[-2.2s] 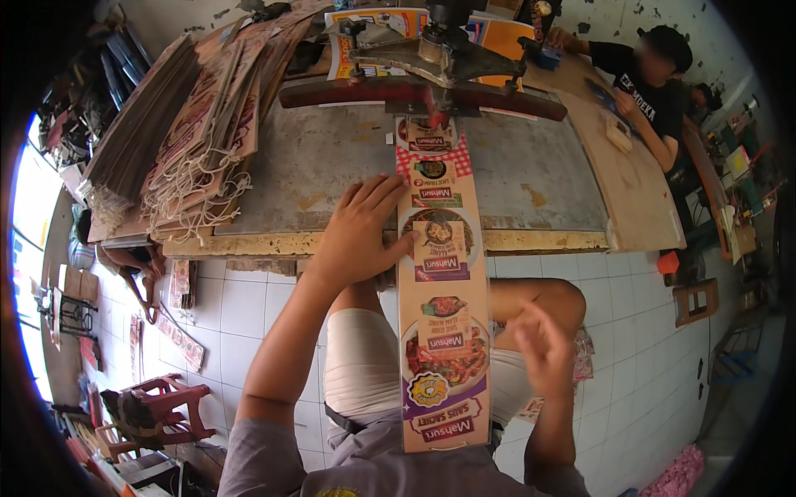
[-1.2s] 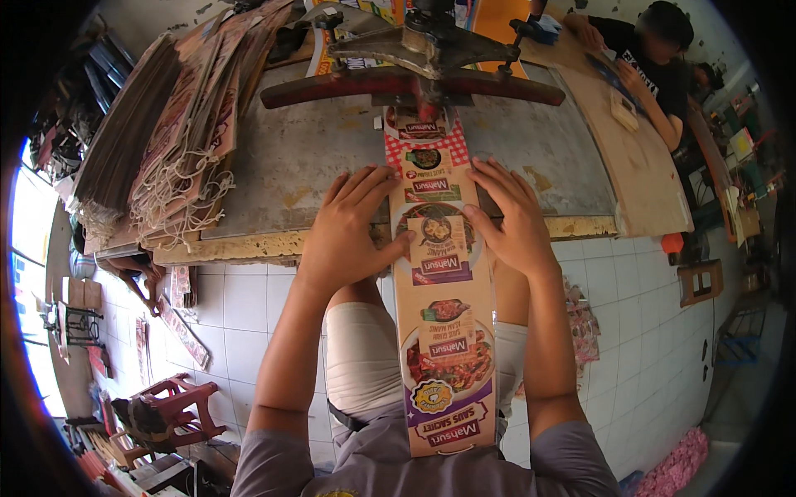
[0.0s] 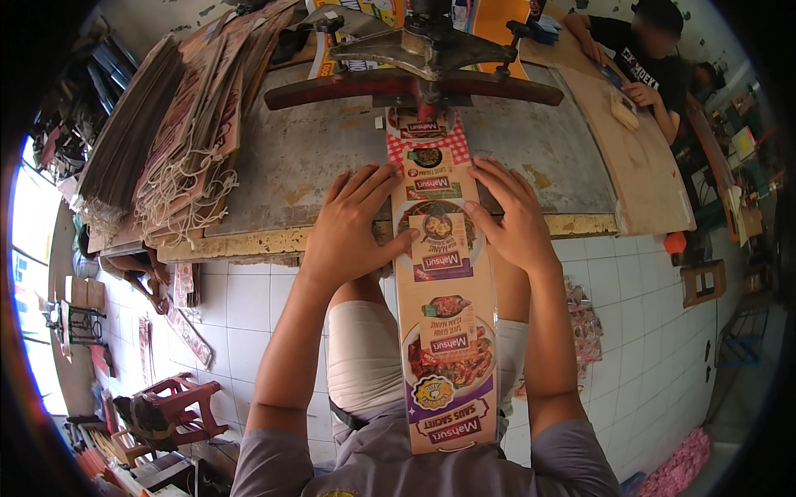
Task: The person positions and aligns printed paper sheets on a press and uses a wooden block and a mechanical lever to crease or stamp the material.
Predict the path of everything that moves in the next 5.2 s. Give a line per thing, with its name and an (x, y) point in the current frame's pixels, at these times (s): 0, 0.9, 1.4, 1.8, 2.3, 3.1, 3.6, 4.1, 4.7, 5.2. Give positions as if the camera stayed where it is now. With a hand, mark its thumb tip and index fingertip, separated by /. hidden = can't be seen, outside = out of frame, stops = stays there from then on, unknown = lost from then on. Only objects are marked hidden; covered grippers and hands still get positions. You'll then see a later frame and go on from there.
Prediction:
small wooden block: (624, 111) (624, 111) (624, 111) (624, 111) (624, 111) (619, 113) (560, 179) (425, 166) (422, 137) (426, 135)

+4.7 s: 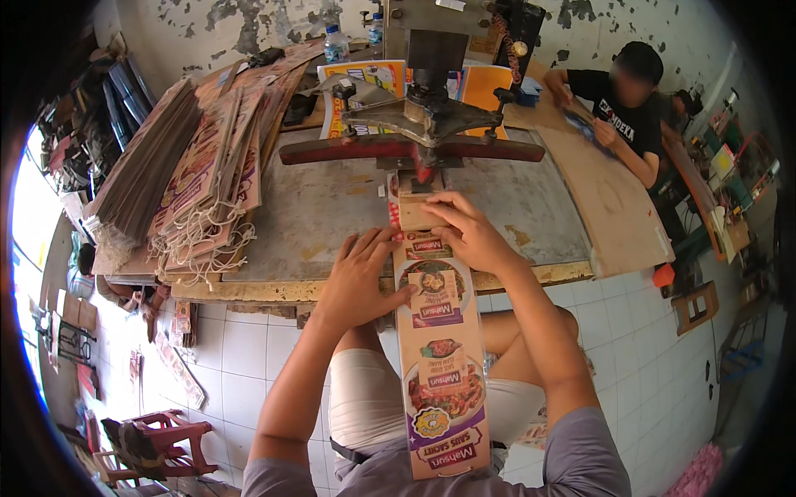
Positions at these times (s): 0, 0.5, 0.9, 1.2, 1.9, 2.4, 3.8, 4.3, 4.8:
small wooden block: (420, 207) (423, 207) (425, 205) (426, 204) (426, 205) (423, 206) (499, 251) (600, 170) (604, 170)
left hand: (411, 288)/(395, 244) (410, 290)/(397, 245) (406, 289)/(393, 241) (404, 289)/(393, 240) (406, 288)/(392, 240) (407, 289)/(392, 238) (358, 332)/(332, 291) (352, 335)/(320, 303) (353, 337)/(318, 304)
right hand: (435, 232)/(425, 208) (438, 230)/(430, 206) (434, 225)/(457, 197) (432, 228)/(458, 206) (430, 226)/(452, 191) (429, 228)/(453, 186) (517, 288)/(517, 252) (601, 184)/(607, 172) (602, 180)/(611, 173)

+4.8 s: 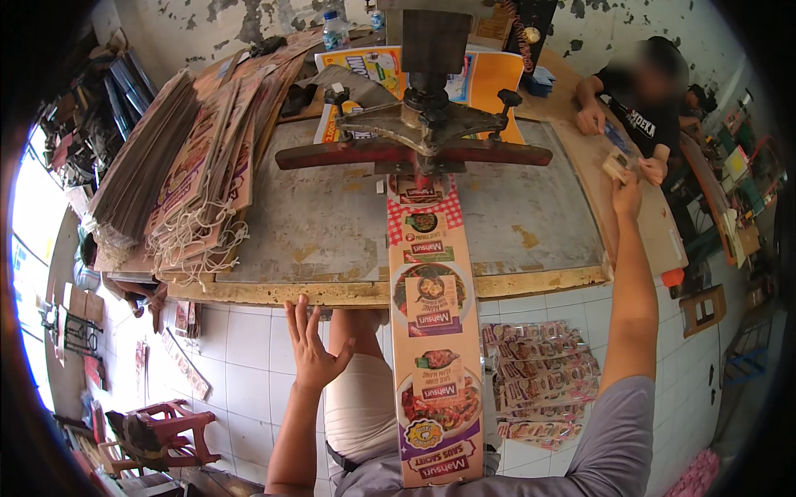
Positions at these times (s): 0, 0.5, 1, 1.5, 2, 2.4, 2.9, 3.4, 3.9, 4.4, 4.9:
left hand: (350, 337)/(313, 305) (351, 336)/(315, 305) (347, 332)/(314, 305) (346, 328)/(315, 304) (345, 328)/(315, 304) (346, 328)/(315, 304) (344, 328)/(316, 305) (343, 328)/(316, 306) (345, 328)/(317, 304) (391, 387)/(379, 347) (419, 415)/(433, 397)
right hand: (615, 177)/(625, 169) (612, 182)/(630, 173) (555, 265)/(561, 247) (547, 293)/(554, 268) (546, 293)/(555, 268) (546, 293)/(555, 268) (547, 293)/(555, 268) (546, 293)/(555, 269) (546, 293)/(555, 269) (487, 307)/(484, 277) (453, 313)/(451, 275)

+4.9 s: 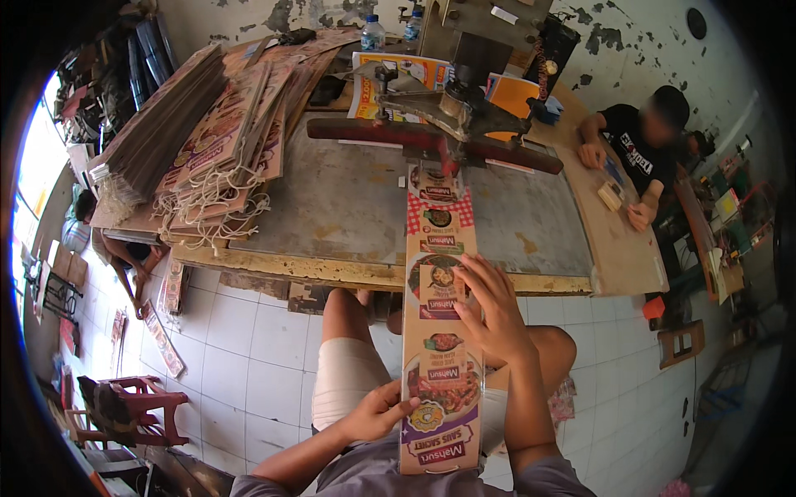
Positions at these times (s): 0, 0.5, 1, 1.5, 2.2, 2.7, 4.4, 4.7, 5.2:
long printed Mahsuri cardboard strip: (442, 323) (441, 268) (441, 264) (439, 272) stops
small wooden block: (611, 195) (611, 195) (611, 195) (611, 195) (611, 195) (611, 195) (611, 195) (607, 193) (592, 209)
left hand: (416, 402)/(428, 387) (404, 343)/(390, 307) (410, 284)/(411, 243) (402, 294)/(408, 254) (406, 293)/(407, 253) (404, 294)/(407, 253) (414, 291)/(414, 251) stops
right hand: (458, 305)/(459, 269) (452, 250)/(458, 215) (454, 242)/(457, 211) (468, 269)/(472, 238) (467, 270)/(473, 238) (466, 271)/(472, 238) (607, 216)/(617, 198) (604, 206)/(612, 190) (596, 223)/(601, 210)

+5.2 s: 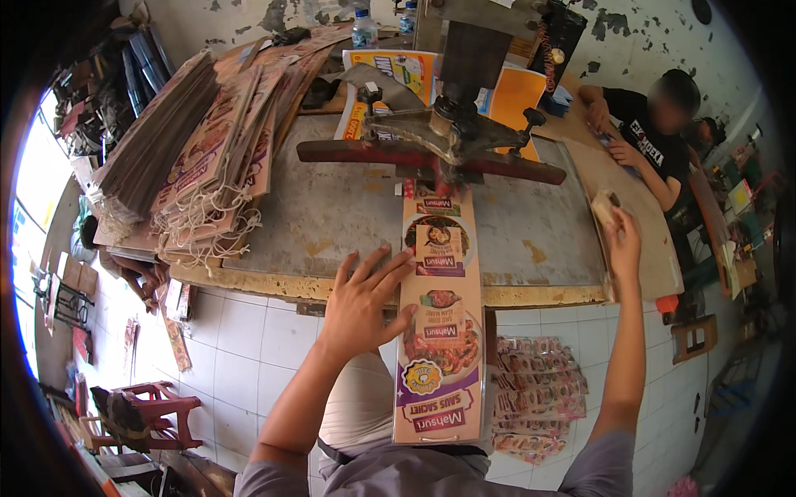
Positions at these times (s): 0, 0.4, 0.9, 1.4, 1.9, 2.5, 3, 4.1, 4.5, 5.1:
small wooden block: (607, 210) (481, 277) (440, 215) (440, 212) (439, 211) (440, 211) (440, 211) (440, 211) (441, 210) (596, 221)
left hand: (411, 308)/(410, 266) (410, 306)/(410, 264) (411, 305)/(411, 265) (411, 308)/(409, 267) (412, 309)/(410, 267) (410, 302)/(412, 267) (392, 221)/(400, 193) (394, 222)/(404, 188) (403, 262)/(414, 222) (327, 329)/(305, 287)
right hand: (611, 224)/(616, 209) (496, 318)/(494, 284) (452, 240)/(444, 212) (450, 239)/(444, 211) (450, 237)/(448, 212) (482, 219)/(485, 200) (467, 225)/(469, 193) (471, 227)/(470, 197) (460, 240)/(465, 209) (599, 240)/(606, 225)

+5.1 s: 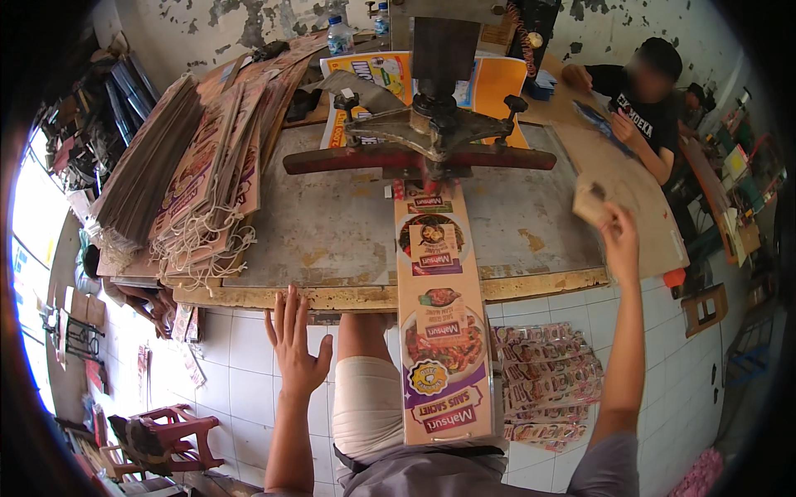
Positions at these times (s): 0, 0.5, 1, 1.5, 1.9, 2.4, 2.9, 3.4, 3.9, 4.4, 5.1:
small wooden block: (592, 203) (618, 167) stops
left hand: (332, 337)/(306, 298) (341, 318)/(300, 305) (348, 311)/(303, 307) (340, 309)/(304, 301) stops
right hand: (598, 221)/(604, 206) (621, 178)/(627, 170) (625, 181)/(633, 172) (591, 223)/(599, 217) (577, 280)/(571, 258) (577, 282)/(571, 260) (577, 283)/(571, 260) (577, 283)/(572, 260) (577, 283)/(572, 260) (577, 283)/(571, 260) (481, 298)/(484, 263)

